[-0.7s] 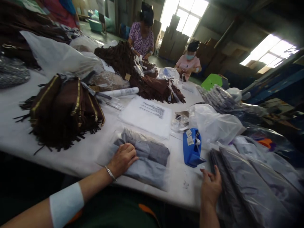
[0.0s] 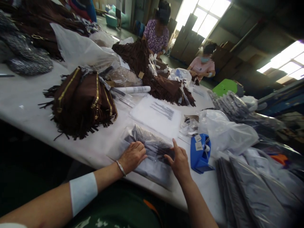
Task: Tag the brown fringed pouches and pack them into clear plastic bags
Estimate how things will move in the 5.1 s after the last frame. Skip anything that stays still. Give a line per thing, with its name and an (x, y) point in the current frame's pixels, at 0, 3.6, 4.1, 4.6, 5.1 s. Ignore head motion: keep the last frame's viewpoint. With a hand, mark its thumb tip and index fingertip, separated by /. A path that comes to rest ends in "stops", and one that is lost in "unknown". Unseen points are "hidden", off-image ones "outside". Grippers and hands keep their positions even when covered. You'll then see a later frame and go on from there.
brown fringed pouch with tag: hidden (55, 105) (41, 98) (89, 103) (146, 157)
left hand: (147, 156)/(144, 154) (68, 86)/(67, 77) (24, 73)/(32, 71) (69, 118)/(84, 95) (138, 180)/(152, 179)

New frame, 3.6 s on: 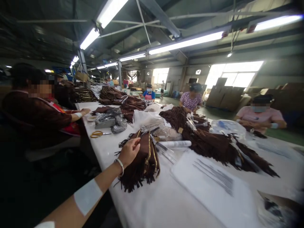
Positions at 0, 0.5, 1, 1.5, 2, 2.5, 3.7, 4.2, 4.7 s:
brown fringed pouch with tag: (131, 158) (124, 151) (159, 169) outside outside outside outside outside outside
left hand: (140, 146)/(140, 140) (124, 138)/(126, 135) (149, 180)/(156, 163) outside outside outside outside outside outside

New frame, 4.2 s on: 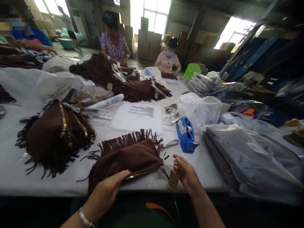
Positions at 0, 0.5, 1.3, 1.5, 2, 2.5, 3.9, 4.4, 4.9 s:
brown fringed pouch with tag: (128, 161) (128, 164) (146, 147) (142, 153) (141, 156) (147, 154) (145, 155) stops
left hand: (120, 182)/(129, 173) (124, 186)/(131, 176) (117, 182)/(123, 178) (109, 192)/(116, 189) (121, 188)/(122, 185) (98, 152)/(101, 149) (94, 162)/(100, 158) (113, 183)/(109, 190) (125, 179)/(123, 190)
right hand: (176, 158)/(172, 155) (152, 171)/(146, 173) (139, 157)/(129, 150) (138, 171)/(130, 163) (123, 175)/(121, 161) unknown

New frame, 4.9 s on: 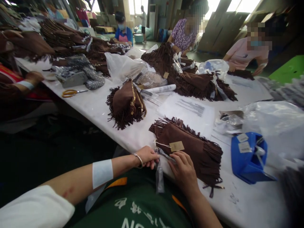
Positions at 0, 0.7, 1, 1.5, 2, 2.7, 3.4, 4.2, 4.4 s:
brown fringed pouch with tag: (188, 149) (185, 146) (185, 145) (186, 147) (185, 146) (186, 147) (186, 144) (191, 150) (189, 147)
left hand: (162, 157)/(158, 164) (162, 152)/(161, 161) (154, 153)/(159, 159) (157, 155)/(156, 162) (162, 157)/(158, 168) (157, 148)/(156, 154) (150, 131)/(157, 135) (178, 142)/(183, 137) (185, 162)/(197, 155)
right hand: (171, 161)/(170, 154) (163, 161)/(161, 160) (164, 161)/(162, 160) (156, 151)/(156, 159) (162, 149)/(162, 158) (165, 161)/(163, 144) (174, 151)/(166, 138) (172, 170)/(170, 158) (208, 178)/(205, 166)

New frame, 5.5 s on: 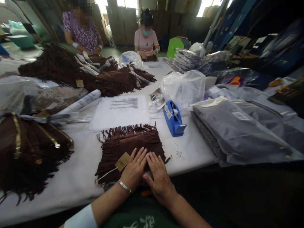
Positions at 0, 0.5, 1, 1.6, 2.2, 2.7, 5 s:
brown fringed pouch with tag: (131, 153) (131, 154) (126, 157) (127, 153) (122, 149) (123, 158) (112, 153)
left hand: (142, 168)/(150, 154) (145, 167)/(158, 158) (136, 176)/(142, 163) (105, 133)/(111, 139) (120, 135)/(128, 135) (119, 182)/(129, 172) (121, 117)/(121, 119)
right hand: (146, 176)/(148, 157) (173, 158)/(171, 157) (169, 143)/(164, 145) (147, 126)/(144, 132) (137, 127)/(133, 133) (146, 127)/(138, 133) (131, 137)/(130, 136)

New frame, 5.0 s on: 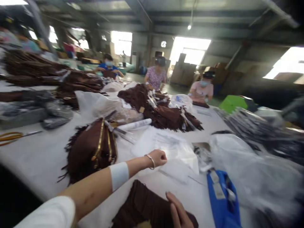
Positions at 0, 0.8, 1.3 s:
brown fringed pouch with tag: (152, 209) outside outside
clear plastic bag: (166, 149) (172, 187) (165, 179)
left hand: (168, 164)/(167, 164) (168, 170)/(167, 171) (160, 181)/(158, 179)
right hand: (175, 202)/(170, 194) (177, 220)/outside (191, 194)/(182, 180)

